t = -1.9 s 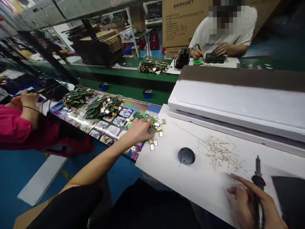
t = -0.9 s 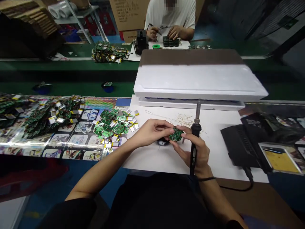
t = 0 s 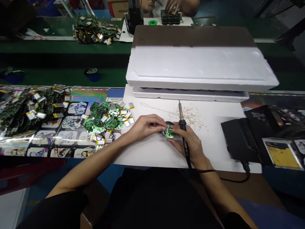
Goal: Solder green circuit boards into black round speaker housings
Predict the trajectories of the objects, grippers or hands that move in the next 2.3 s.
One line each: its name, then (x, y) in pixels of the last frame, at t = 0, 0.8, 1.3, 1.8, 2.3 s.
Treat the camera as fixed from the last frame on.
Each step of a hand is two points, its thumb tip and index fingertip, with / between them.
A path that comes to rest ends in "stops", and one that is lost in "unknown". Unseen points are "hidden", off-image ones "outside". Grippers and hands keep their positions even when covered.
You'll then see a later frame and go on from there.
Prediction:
black soldering iron: (184, 137) (187, 133) (187, 133) (185, 134) (191, 136)
right hand: (169, 138)/(172, 130) (171, 131)/(172, 125) (171, 130)/(174, 125) (170, 131)/(172, 126) (175, 137)/(177, 131)

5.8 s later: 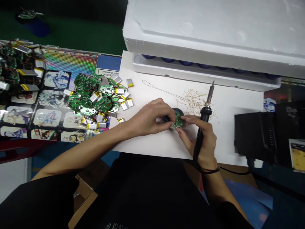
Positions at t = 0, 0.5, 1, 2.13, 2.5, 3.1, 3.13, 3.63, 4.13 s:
black soldering iron: (202, 127) (208, 129) (235, 166) (220, 165) (221, 166) (238, 161) (238, 159) (230, 147) (228, 147)
left hand: (173, 122)/(173, 124) (175, 122)/(174, 125) (174, 121)/(175, 125) (175, 122)/(174, 125) (175, 122)/(174, 125) (174, 121)/(174, 125) (174, 121)/(174, 125) (173, 123)/(173, 126) (174, 130)/(180, 116)
right hand: (176, 131)/(187, 120) (192, 131)/(195, 118) (223, 156)/(222, 150) (206, 149)/(206, 146) (206, 149)/(205, 147) (229, 150)/(226, 147) (230, 148)/(228, 145) (224, 135)/(227, 133) (221, 134)/(227, 131)

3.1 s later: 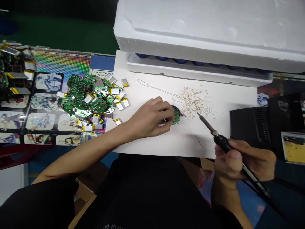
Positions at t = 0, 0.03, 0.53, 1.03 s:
black soldering iron: (234, 156) (234, 154) (226, 142) (225, 142)
left hand: (171, 120)/(171, 124) (171, 120)/(171, 124) (170, 121)/(170, 125) (171, 129)/(176, 114)
right hand: (225, 145)/(223, 143) (226, 143)/(224, 141) (220, 131)/(223, 130) (217, 130)/(223, 127)

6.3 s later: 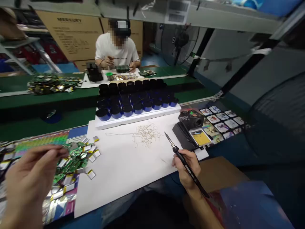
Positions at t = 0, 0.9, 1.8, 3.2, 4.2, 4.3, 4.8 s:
black soldering iron: (187, 167) (237, 158) hidden (168, 147) stops
black round speaker housing: (103, 114) (103, 114) (103, 114) (127, 149) (124, 151) stops
left hand: (69, 141)/(70, 142) (134, 150)/(132, 151) (122, 141)/(123, 143) (127, 158)/(126, 141) (87, 137)/(91, 134) (79, 136)/(82, 136) (74, 146)/(72, 146)
right hand: (176, 157)/(179, 152) (228, 149)/(226, 151) unknown

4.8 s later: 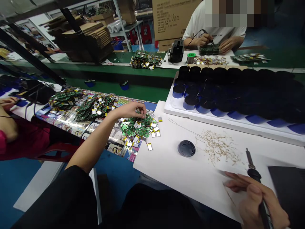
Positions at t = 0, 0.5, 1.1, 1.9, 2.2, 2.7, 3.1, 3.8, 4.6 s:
black soldering iron: (261, 194) (264, 193) (244, 170) (228, 161) (244, 166) (243, 167) (209, 162) (221, 160) (216, 156)
green circuit board with battery: (140, 112) (172, 121) (205, 149) (199, 146) (212, 150) (217, 154) (191, 152) stops
left hand: (147, 117)/(144, 116) (168, 121)/(171, 124) (198, 160)/(203, 159) (207, 143)/(200, 138) (190, 150)/(195, 135) (196, 159)/(197, 143) (193, 149)/(187, 147) (195, 151)/(192, 151) (194, 152)/(193, 150)
right hand: (249, 179)/(237, 174) (225, 170)/(240, 170) (212, 156)/(227, 157) (193, 158)/(212, 149) (204, 160)/(226, 152) (210, 161)/(227, 153) (192, 159)/(194, 152) (201, 155)/(204, 152) (196, 153)/(200, 149)

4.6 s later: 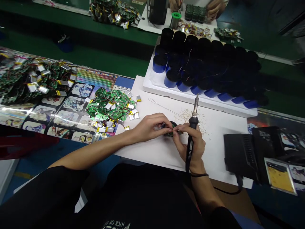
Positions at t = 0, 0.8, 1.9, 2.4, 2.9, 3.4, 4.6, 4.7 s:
black soldering iron: (192, 134) (218, 147) (213, 152) (213, 152) (220, 150) (203, 145) (188, 140) (188, 140)
left hand: (172, 132)/(172, 130) (167, 131)/(168, 133) (166, 130)/(167, 133) (166, 130)/(166, 133) (166, 130)/(166, 133) (167, 131)/(167, 133) (172, 134)/(171, 134) (171, 134)/(171, 134)
right hand: (174, 132)/(178, 128) (219, 146)/(219, 130) (198, 145)/(198, 142) (197, 146)/(196, 142) (208, 144)/(209, 140) (193, 141)/(190, 135) (174, 136)/(176, 132) (174, 137)/(175, 132)

